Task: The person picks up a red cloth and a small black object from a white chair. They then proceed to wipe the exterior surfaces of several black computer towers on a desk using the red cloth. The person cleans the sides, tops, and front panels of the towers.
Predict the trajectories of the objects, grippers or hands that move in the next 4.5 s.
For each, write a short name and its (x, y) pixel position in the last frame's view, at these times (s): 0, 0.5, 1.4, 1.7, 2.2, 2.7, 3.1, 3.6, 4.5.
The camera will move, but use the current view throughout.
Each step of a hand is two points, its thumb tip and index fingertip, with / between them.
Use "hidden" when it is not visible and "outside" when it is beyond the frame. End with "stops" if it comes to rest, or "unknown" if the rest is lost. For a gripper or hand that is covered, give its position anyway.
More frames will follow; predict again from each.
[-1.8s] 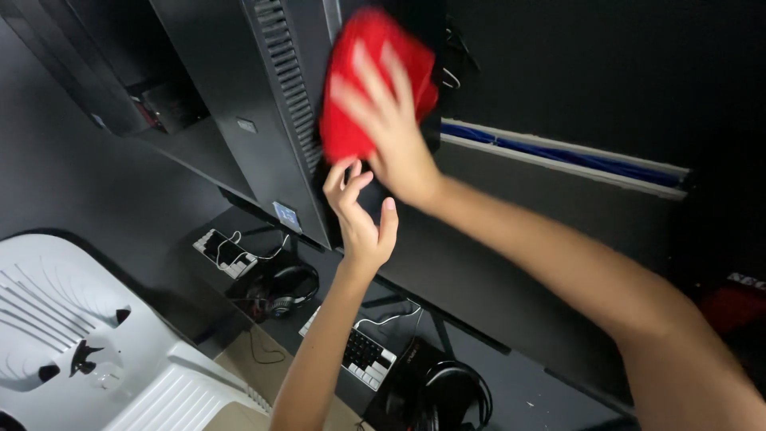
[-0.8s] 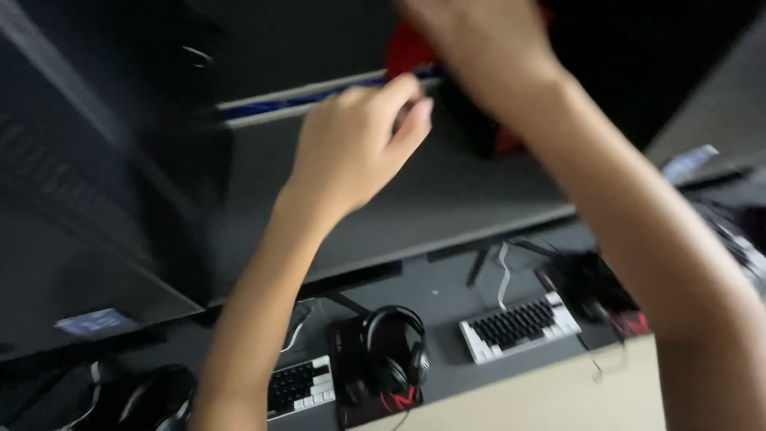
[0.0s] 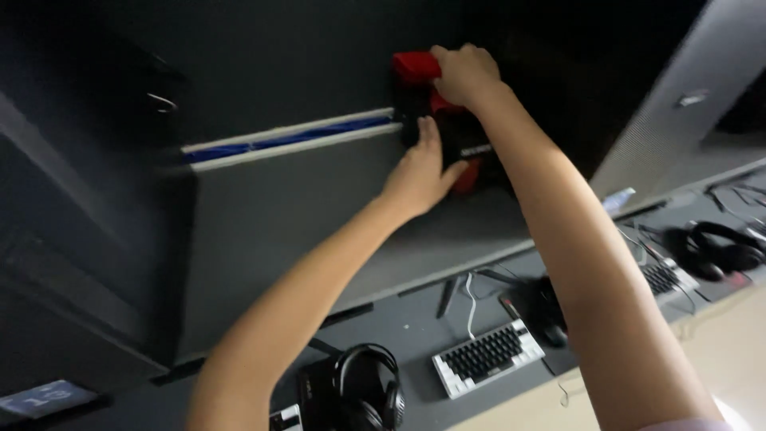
red cloth: (429, 77) (416, 107) (474, 139) (435, 118) (427, 134) (422, 190) (468, 120) (465, 137) (477, 151)
left hand: (463, 166)/(424, 117) (466, 169)/(431, 131) (385, 109)/(390, 118) (392, 102)/(387, 95) (393, 96)/(391, 84) (420, 119)/(431, 96) (424, 112)/(441, 99) (426, 103)/(449, 94) (442, 107)/(454, 92)
right hand: (436, 83)/(436, 54) (434, 108)/(418, 81) (447, 174)/(425, 146) (409, 147)/(404, 128) (391, 140)/(393, 128) (434, 196)/(421, 167) (490, 144)/(496, 103) (473, 170)/(477, 132) (484, 142)/(509, 140)

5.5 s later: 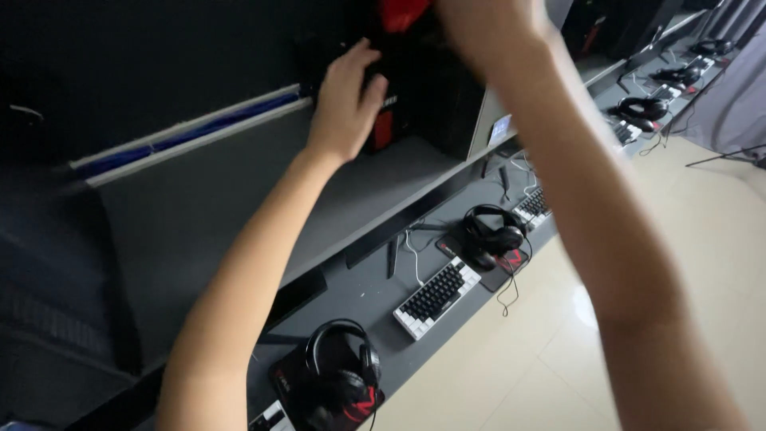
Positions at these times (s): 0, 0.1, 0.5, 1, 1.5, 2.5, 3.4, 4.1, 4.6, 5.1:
red cloth: (424, 13) outside (446, 27) (414, 13) (392, 7) (382, 39) (418, 168) (423, 133) (348, 133) (369, 144)
left hand: (380, 80)/(372, 52) (407, 88)/(398, 53) (409, 57)/(397, 54) (373, 76)/(362, 65) (377, 79)/(354, 52) (367, 80)/(341, 41) (392, 135)/(386, 111) (401, 138)/(355, 74) (319, 238)/(236, 179) (344, 237)/(269, 184)

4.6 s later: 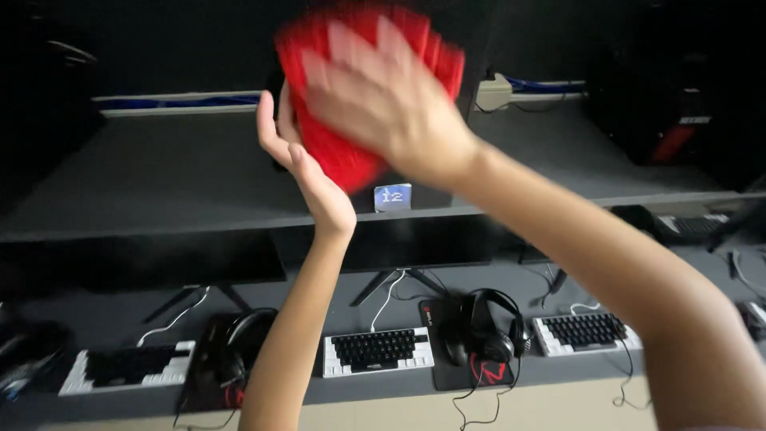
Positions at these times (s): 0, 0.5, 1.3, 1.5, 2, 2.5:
red cloth: (359, 93) (392, 114) (431, 138) (434, 195) (386, 192) (392, 162)
left hand: (296, 151)/(274, 100) (320, 162)/(294, 111) (321, 205)/(307, 168) (319, 205)/(312, 168) (296, 200)/(305, 168) (331, 195)/(322, 155)

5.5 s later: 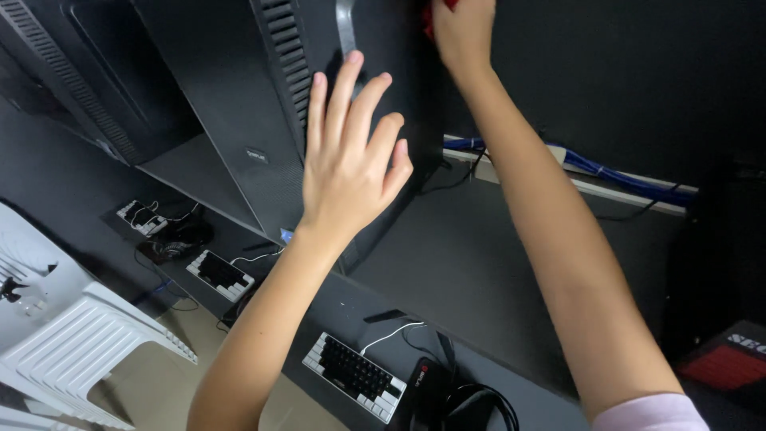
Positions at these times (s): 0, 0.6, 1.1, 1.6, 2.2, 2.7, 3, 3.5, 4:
red cloth: (431, 17) (428, 85) (342, 118) (334, 182) (362, 178) (389, 151) (381, 179) (439, 135) (439, 63)
left hand: (399, 141)/(390, 128) (369, 141)/(368, 132) (271, 139)/(257, 84) (264, 172)/(271, 119) (334, 212)/(327, 158) (341, 210)/(337, 171) (364, 202)/(351, 169) (407, 210)/(408, 203) (408, 210)/(409, 181)
right hand: outside (422, 76)/(440, 53) (337, 147)/(333, 89) (329, 222)/(330, 148) (350, 211)/(386, 149) (387, 163)/(403, 124) (369, 191)/(379, 161) (434, 134)/(436, 127) (454, 36)/(448, 33)

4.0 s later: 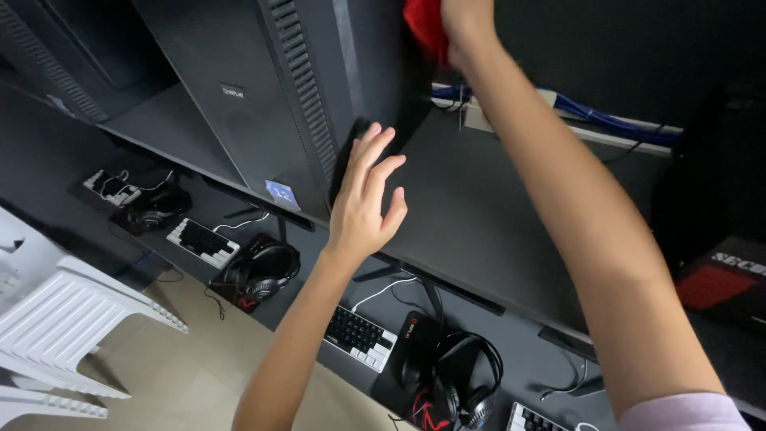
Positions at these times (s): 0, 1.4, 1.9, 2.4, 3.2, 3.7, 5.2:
red cloth: (425, 26) (448, 131) outside outside (748, 83) (691, 115) (580, 189)
left hand: (400, 188)/(400, 158) (450, 214)/(443, 172) (752, 221)/(760, 109) (711, 231)/(710, 141) (674, 225)/(690, 134) (653, 208)/(682, 138) (628, 121)/(642, 112)
right hand: outside (458, 153)/(464, 95) outside outside outside (717, 133)/(695, 84) (587, 214)/(603, 173)

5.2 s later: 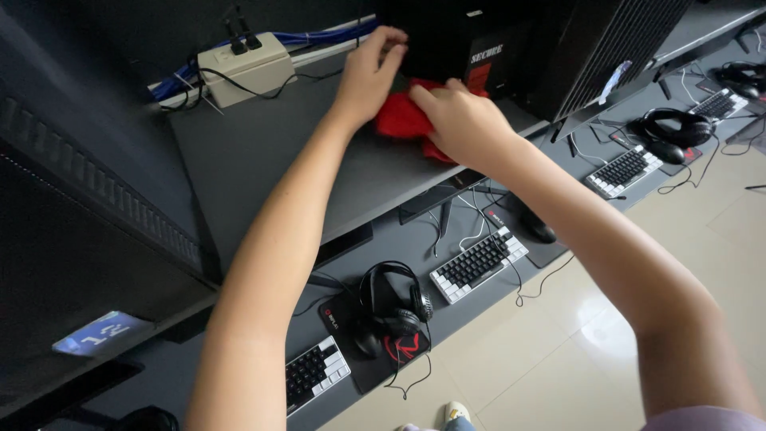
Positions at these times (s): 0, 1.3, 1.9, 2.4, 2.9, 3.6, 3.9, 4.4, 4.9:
red cloth: (413, 117) (503, 65) (493, 109) outside outside outside outside outside outside
left hand: (399, 46)/(401, 34) (450, 69)/(470, 14) (471, 44)/outside (567, 4)/outside outside outside outside outside outside
right hand: (431, 133)/(421, 95) (510, 104)/(525, 53) (509, 101)/(532, 55) outside unknown

